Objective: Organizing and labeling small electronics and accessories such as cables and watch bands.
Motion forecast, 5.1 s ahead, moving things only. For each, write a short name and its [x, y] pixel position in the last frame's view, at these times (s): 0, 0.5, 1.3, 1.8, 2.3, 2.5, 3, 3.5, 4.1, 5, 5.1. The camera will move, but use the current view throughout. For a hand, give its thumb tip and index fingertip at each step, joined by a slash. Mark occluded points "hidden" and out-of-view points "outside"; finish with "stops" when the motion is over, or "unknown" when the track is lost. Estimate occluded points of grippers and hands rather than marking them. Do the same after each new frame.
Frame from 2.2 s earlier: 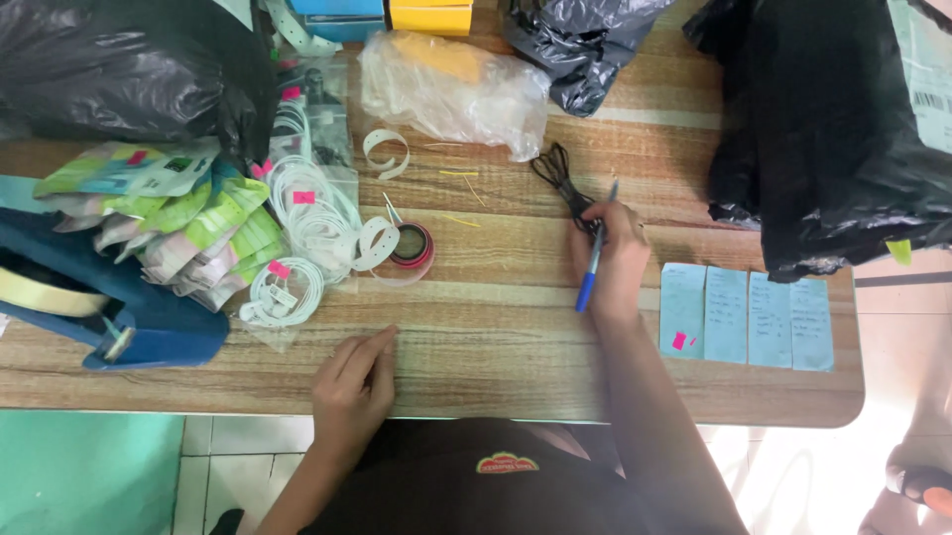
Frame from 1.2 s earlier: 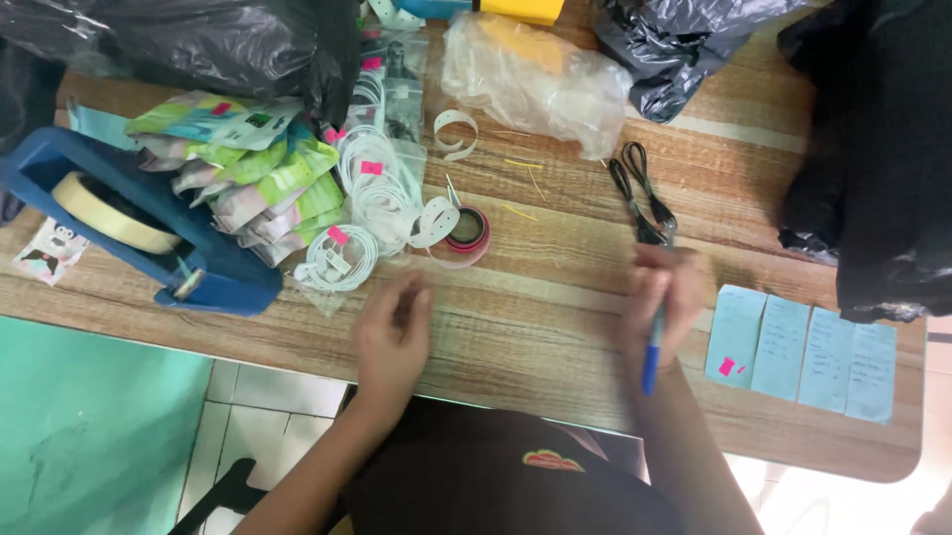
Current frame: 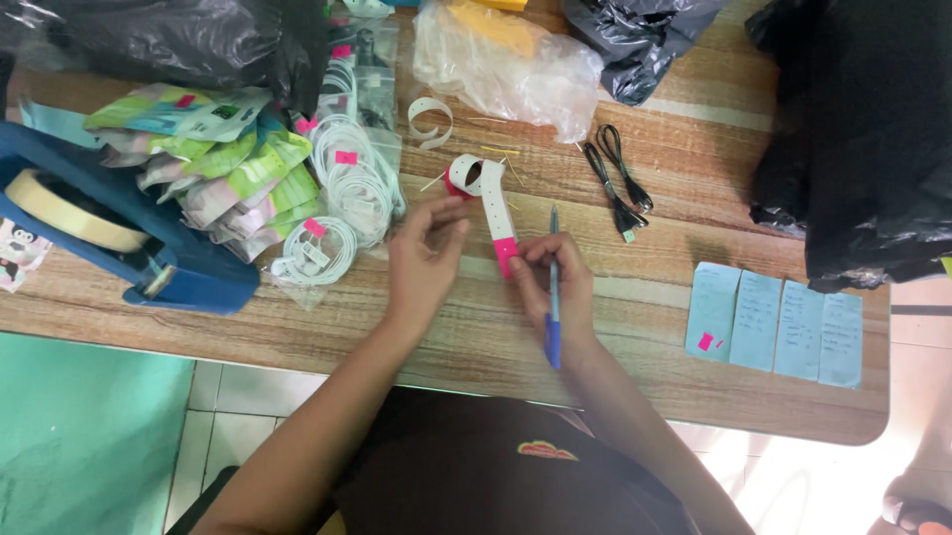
blue ballpoint pen: [553, 288] [546, 287] [536, 292] [596, 279] [583, 332] [579, 344] [580, 337] [679, 334] [632, 270] [601, 270] [592, 283]
bundled black USB cable: [610, 192] [610, 192] [610, 192] [610, 192] [610, 192] [610, 192] [610, 192] [610, 192] [610, 192] [566, 223] [553, 233]
left hand: [467, 224]/[461, 199] [478, 239]/[486, 223] [473, 278]/[462, 250] [479, 298]/[509, 267] [465, 247]/[481, 239] [477, 220]/[487, 215] [486, 313]/[521, 278] [492, 310]/[506, 284] [492, 304]/[498, 275] [540, 230]/[512, 202] [548, 224]/[534, 216]
right hand: [509, 258]/[528, 263] [504, 260]/[520, 259] [517, 279]/[512, 266] [529, 265]/[571, 247] [531, 308]/[565, 314] [539, 312]/[568, 324] [540, 308]/[567, 312] [687, 276]/[631, 298] [625, 221]/[621, 218] [565, 220]/[583, 251] [554, 231]/[574, 268]

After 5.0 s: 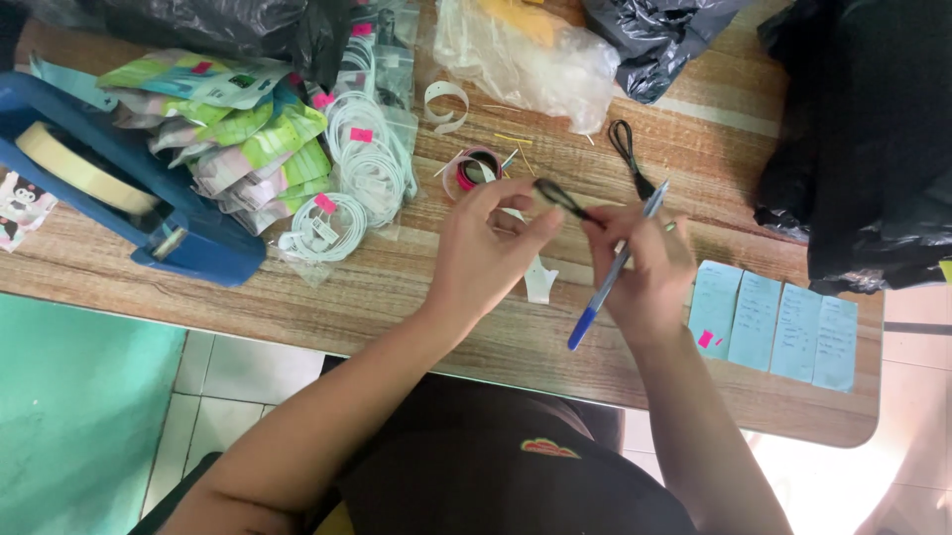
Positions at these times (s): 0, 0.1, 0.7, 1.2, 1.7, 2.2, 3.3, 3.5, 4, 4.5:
blue ballpoint pen: [617, 265] [610, 276] [620, 302] [642, 265] [643, 245] [528, 263] stops
bundled black USB cable: [586, 215] [574, 224] [560, 230] [546, 230] [504, 243] [452, 242] [345, 288] [179, 283] outside [10, 290]
left hand: [561, 220]/[533, 193] [571, 214]/[555, 207] [552, 222]/[548, 217] [547, 240]/[540, 227] [501, 255]/[490, 236] [447, 251]/[429, 238] [351, 297]/[333, 283] [185, 298]/[157, 296] outside [8, 314]/outside
right hand: [584, 213]/[601, 244] [575, 222]/[594, 260] [567, 232]/[601, 273] [543, 231]/[608, 208] [574, 206]/[596, 192] [600, 204]/[570, 183] [337, 297]/[335, 247] [281, 215]/[271, 197] [142, 236]/[152, 231] [229, 280]/[239, 290]

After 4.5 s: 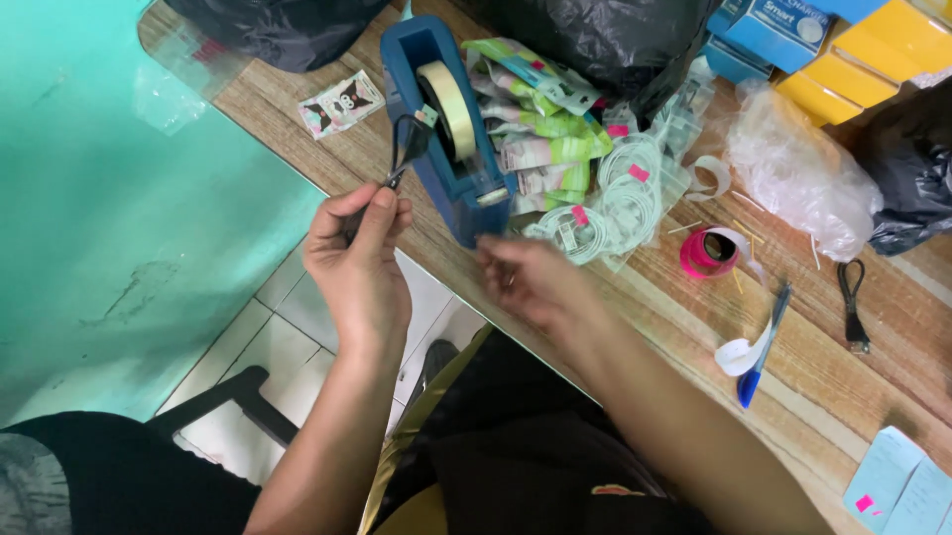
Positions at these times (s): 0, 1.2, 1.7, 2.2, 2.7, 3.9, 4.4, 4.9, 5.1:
bundled black USB cable: [391, 180] [556, 232] [574, 243] [608, 258] [652, 269] [661, 233] [681, 227] [679, 207] [689, 205]
left hand: [384, 196]/[371, 192] [536, 239]/[521, 214] [551, 234]/[538, 215] [584, 256]/[571, 227] [610, 281]/[621, 253] [622, 243]/[622, 228] [640, 228]/[640, 228] [632, 211]/[645, 224] [634, 203]/[639, 225]
right hand: [484, 238]/[481, 248] [547, 240]/[564, 248] [553, 253]/[578, 248] [612, 279]/[615, 259] [672, 265]/[643, 250] [625, 235]/[645, 234] [640, 221]/[660, 222] [637, 211]/[658, 201] [655, 199]/[672, 187]

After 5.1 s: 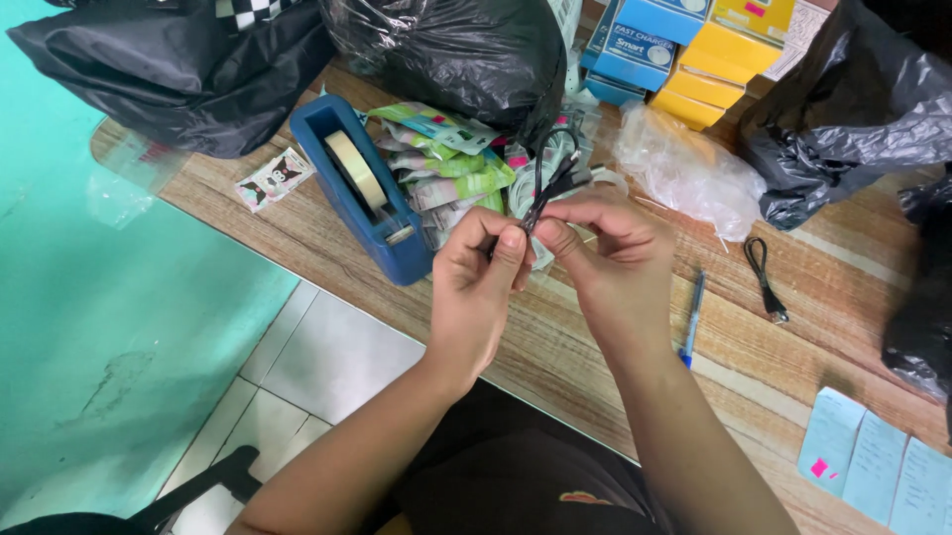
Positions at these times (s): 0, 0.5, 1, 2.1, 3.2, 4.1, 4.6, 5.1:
bundled black USB cable: [530, 221] [570, 236] [606, 253] [746, 307] [728, 309] stops
bundled black USB cable: [763, 279] [763, 279] [763, 279] [763, 279] [558, 321] [311, 287] [325, 278] [450, 272]
left hand: [517, 227]/[525, 244] [549, 242]/[559, 259] [571, 251]/[594, 280] [578, 350]/[587, 332] [540, 330]/[547, 299] [314, 302]/[344, 307] [326, 297]/[358, 294] [433, 290]/[444, 274]
right hand: [531, 221]/[542, 210] [565, 250]/[576, 243] [599, 269]/[603, 254] [771, 305]/[772, 310] [590, 329]/[573, 314] [391, 215]/[404, 227] [405, 287]/[415, 292] [471, 302]/[480, 296]

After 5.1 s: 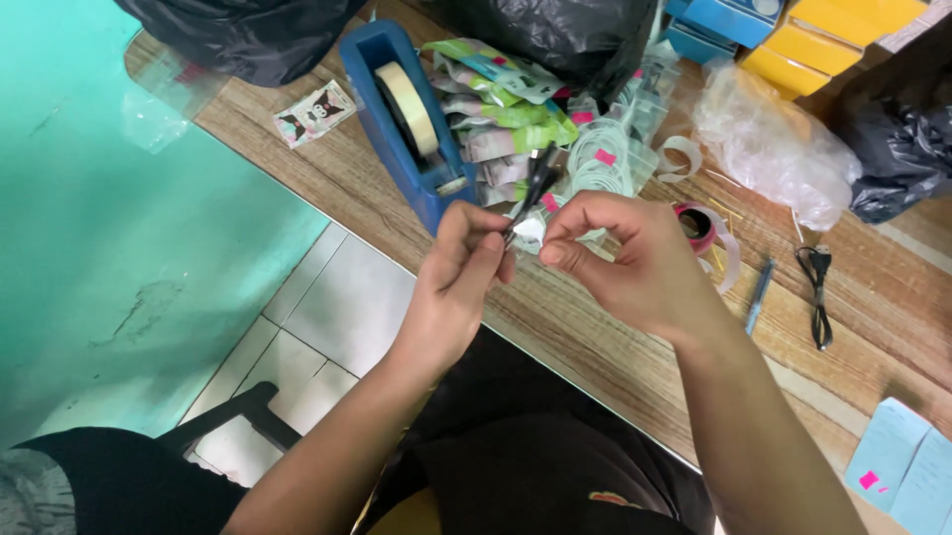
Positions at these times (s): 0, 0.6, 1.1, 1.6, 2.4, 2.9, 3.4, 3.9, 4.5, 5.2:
bundled black USB cable: [516, 220] [567, 229] [575, 226] [605, 227] [623, 233] [636, 236] [639, 240] [658, 237] [644, 224] [642, 230]
left hand: [494, 239]/[508, 222] [555, 239]/[555, 250] [569, 239]/[556, 245] [599, 238]/[587, 236] [623, 244]/[607, 244] [627, 246]/[615, 226] [631, 254]/[633, 239] [642, 264]/[658, 240] [624, 239]/[645, 216] [634, 243]/[647, 256]
right hand: [536, 256]/[547, 250] [586, 255]/[597, 243] [589, 245]/[607, 237] [633, 250]/[678, 207] [628, 253]/[748, 182] [646, 248]/[768, 190] [658, 282]/[727, 187] [726, 281]/[656, 265] [659, 261]/[652, 239] [659, 255]/[677, 226]

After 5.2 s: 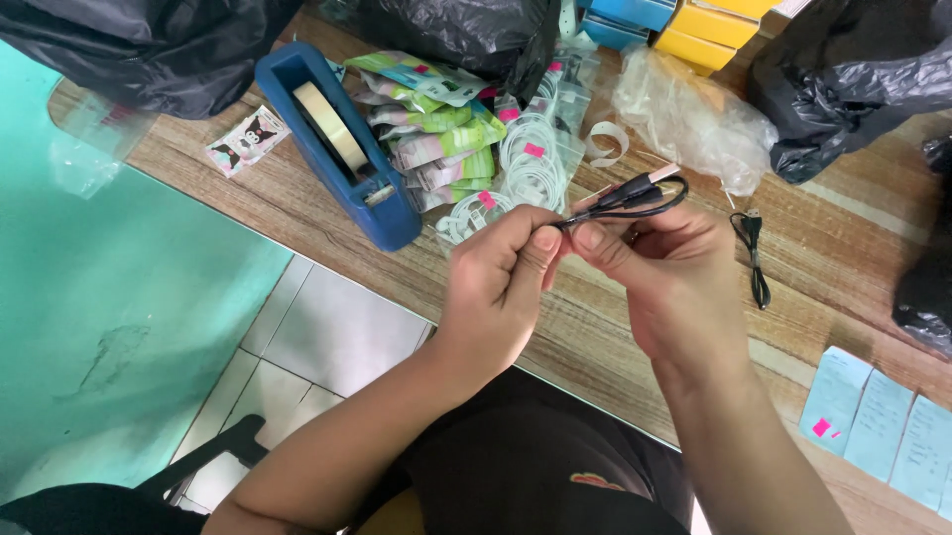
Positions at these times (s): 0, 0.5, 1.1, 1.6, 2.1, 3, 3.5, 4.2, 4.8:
blue ballpoint pen: [690, 340] [690, 340] [690, 340] [690, 340] [690, 340] [690, 340] [719, 283] [693, 273] [687, 308]
bundled black USB cable: [570, 221] [603, 234] [640, 213] [691, 275] [713, 259] [788, 283] stops
roll of pink price labels: [624, 205] [624, 205] [624, 205] [624, 205] [624, 205] [624, 205] [624, 205] [629, 205] [647, 209]
left hand: [555, 235]/[570, 246] [578, 244]/[578, 277] [608, 242]/[618, 238] [644, 299]/[622, 335] [662, 268]/[675, 307] [615, 251]/[625, 246] [641, 293]/[667, 262] [614, 315]/[634, 303] [629, 254]/[642, 217]
right hand: [583, 243]/[595, 215] [600, 253]/[615, 221] [617, 228]/[632, 212] [657, 304]/[660, 266] [703, 267]/[686, 271] [785, 289]/[806, 285] [689, 287]/[683, 269] [631, 289]/[664, 277] [634, 334]/[658, 310]

